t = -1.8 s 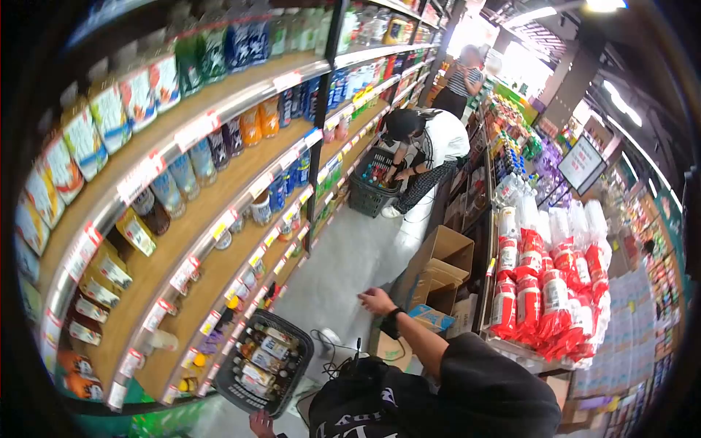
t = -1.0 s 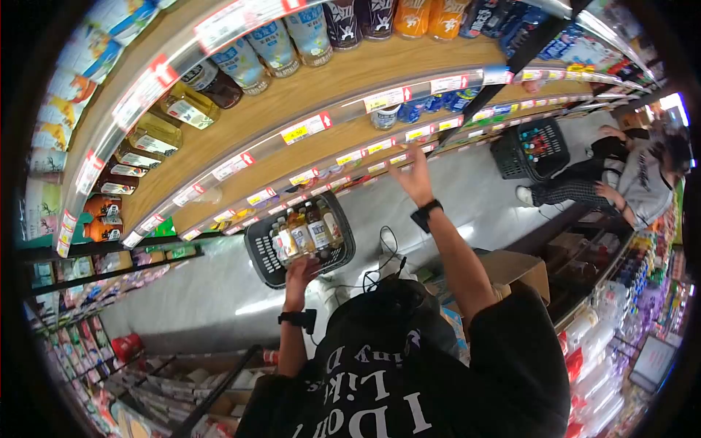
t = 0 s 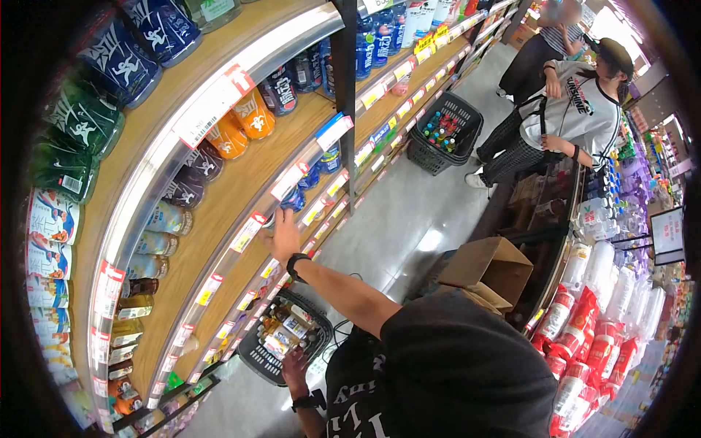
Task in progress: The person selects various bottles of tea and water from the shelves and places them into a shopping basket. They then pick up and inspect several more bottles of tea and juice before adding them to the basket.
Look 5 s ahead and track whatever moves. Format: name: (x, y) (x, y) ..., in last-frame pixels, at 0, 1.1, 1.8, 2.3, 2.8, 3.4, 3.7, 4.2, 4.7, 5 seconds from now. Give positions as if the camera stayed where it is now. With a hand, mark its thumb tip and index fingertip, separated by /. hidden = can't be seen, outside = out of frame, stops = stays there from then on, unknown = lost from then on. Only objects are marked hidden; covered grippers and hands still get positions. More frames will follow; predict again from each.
amber tea bottle with white cap and pale blue label: (271, 222) (271, 234) (280, 307) (294, 414) outside outside outside outside (286, 433) (288, 434)
left hand: (288, 357)/(293, 351) (304, 362)/(308, 357) (283, 377)/(286, 368) (275, 408)/(288, 391) outside/(291, 428) outside/(289, 437) outside/(287, 434) outside/(287, 433) outside/(292, 428) outside/(294, 431)
right hand: (262, 231)/(278, 210) (270, 250)/(277, 219) (285, 322)/(275, 291) outside/(285, 417) outside/(283, 422) outside/(276, 437) outside/(275, 431) outside/(265, 426) outside/(272, 415) outside/(275, 413)

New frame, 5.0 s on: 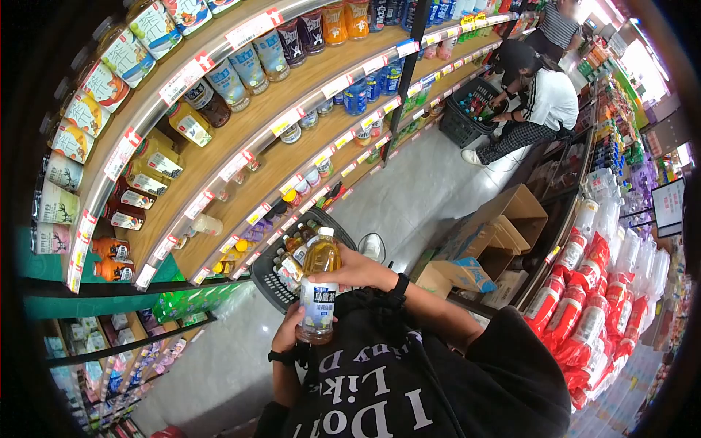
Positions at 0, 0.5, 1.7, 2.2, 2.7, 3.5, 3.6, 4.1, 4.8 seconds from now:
amber tea bottle with white cap and pale blue label: (320, 289) (315, 309) (292, 280) (279, 273) (275, 278) (273, 281) (273, 281) (278, 281) (280, 282)
left hand: (303, 306)/(322, 300) (297, 324)/(320, 319) (295, 284)/(301, 287) (287, 283)/(285, 285) (285, 289)/(278, 289) (288, 292)/(277, 292) (289, 293)/(277, 292) (297, 294)/(282, 290) (274, 299)/(277, 298)
right hand: (312, 280)/(315, 250) (305, 305)/(306, 288) (287, 286)/(296, 273) (279, 283)/(285, 268) (276, 288)/(278, 272) (298, 281)/(299, 277) (300, 279)/(301, 277) (312, 273)/(314, 272) (370, 219)/(370, 220)

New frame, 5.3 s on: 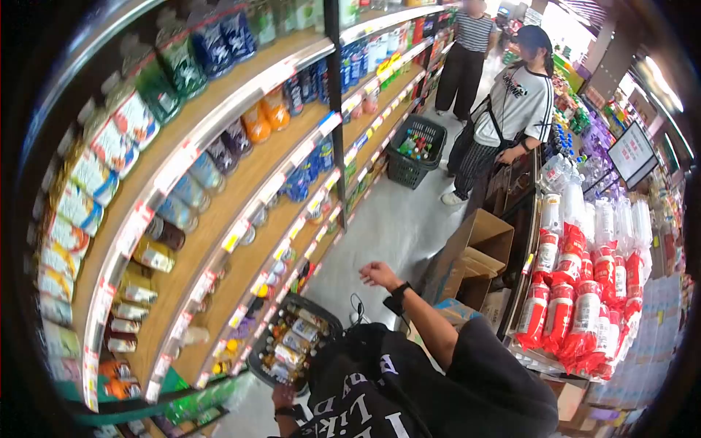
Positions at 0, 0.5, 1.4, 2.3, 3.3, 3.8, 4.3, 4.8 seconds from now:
blue drink bottle with blue cap: (297, 186) (297, 186) (297, 186) (297, 186) (298, 189) (300, 198) (296, 259) (296, 358)
left hand: (281, 379)/(282, 375) (297, 351)/(301, 352) (312, 360)/(310, 359) (317, 370)/(317, 370) (326, 387)/(327, 384) (318, 379)/(323, 377) (299, 366)/(300, 363) (287, 373)/(296, 368)
right hand: (360, 271)/(361, 272) (406, 274)/(405, 277) (423, 284)/(419, 286) (389, 266)/(389, 271) (286, 181)/(291, 166) (295, 213)/(294, 184) (293, 280)/(282, 258) (271, 362)/(274, 356)

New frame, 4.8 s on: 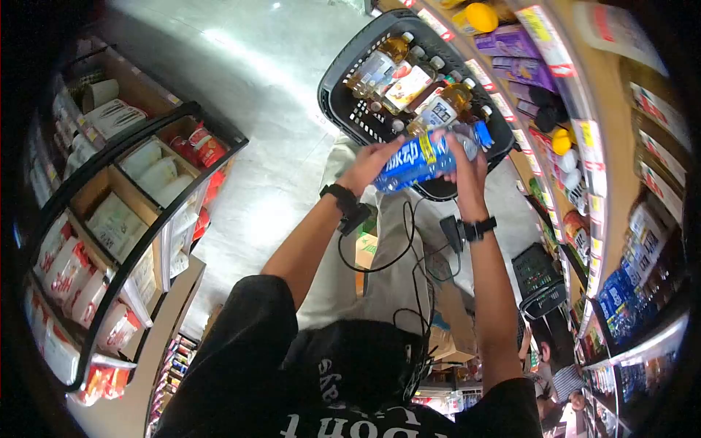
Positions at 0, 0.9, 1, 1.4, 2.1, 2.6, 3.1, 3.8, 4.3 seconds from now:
blue drink bottle with blue cap: (427, 158) (401, 82) stops
blue drink bottle with blue cap: (613, 287) (613, 287) (613, 287) (613, 287) (613, 287) (613, 287) (613, 287) (612, 291) (615, 310)
left hand: (399, 140)/(407, 154) (383, 92)/(386, 95) (383, 93)/(384, 96) (387, 96)/(385, 92) (331, 152)/(334, 155) (484, 196)/(474, 192) (548, 295)/(538, 277) (472, 282)/(466, 254) (483, 288)/(477, 262)
right hand: (451, 137)/(453, 134) (397, 73)/(423, 73) (401, 81)/(423, 80) (458, 153)/(465, 152) (525, 365)/(524, 360) (477, 367)/(477, 364) (515, 362)/(514, 353) (626, 313)/(628, 315) (619, 326)/(621, 332)

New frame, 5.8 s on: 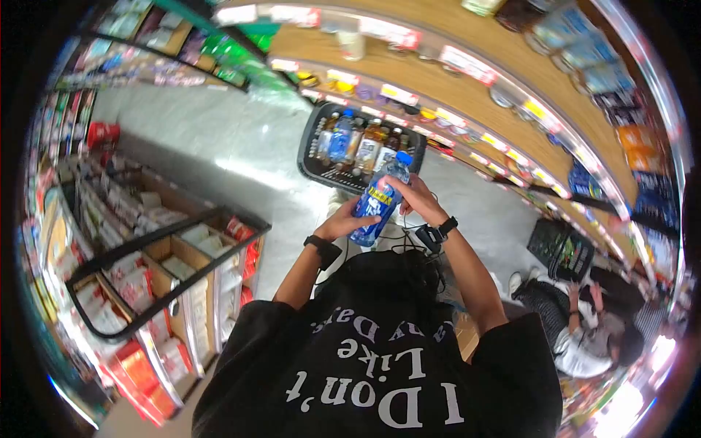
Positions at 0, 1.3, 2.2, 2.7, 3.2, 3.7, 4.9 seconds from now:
blue drink bottle with blue cap: (379, 201) (358, 140) (353, 143) stops
left hand: (379, 219)/(376, 204) (349, 162)/(344, 156) (322, 175)/(326, 173) (301, 184)/(306, 187) (366, 185)/(363, 186) (362, 210)/(358, 205) (387, 200)/(383, 200)
right hand: (390, 180)/(397, 181) (340, 146)/(364, 138) (419, 212)/(422, 214) (486, 283)/(481, 281) (464, 313)/(461, 309) (432, 311)/(429, 306) (429, 318)/(427, 312)

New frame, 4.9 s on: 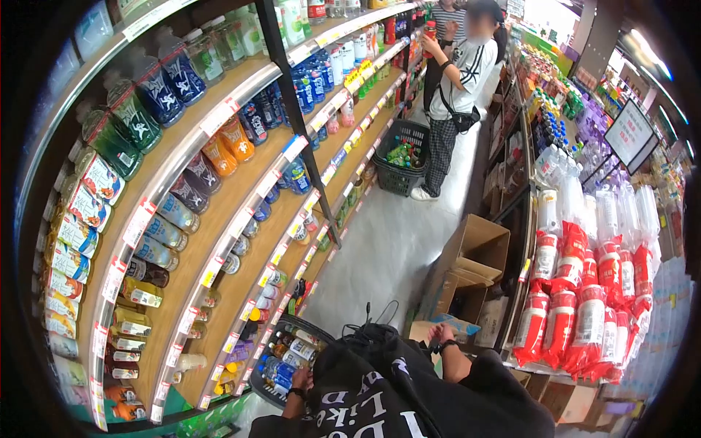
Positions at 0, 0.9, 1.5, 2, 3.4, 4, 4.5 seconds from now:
blue drink bottle with blue cap: (296, 175) (296, 175) (296, 175) (296, 175) (305, 174) (300, 186) (312, 227)
left hand: (308, 366)/(309, 369) (313, 373)/(313, 376) (308, 376)/(310, 378) (287, 380)/(290, 380) (271, 349)/(277, 348) (281, 362)/(288, 362) (263, 369)/(268, 367)
right hand: (442, 322)/(436, 325) (443, 321)/(436, 324) (435, 314)/(430, 318) (431, 311)/(430, 313) (288, 180)/(291, 163) (280, 188)/(284, 167) (298, 249)/(294, 221)

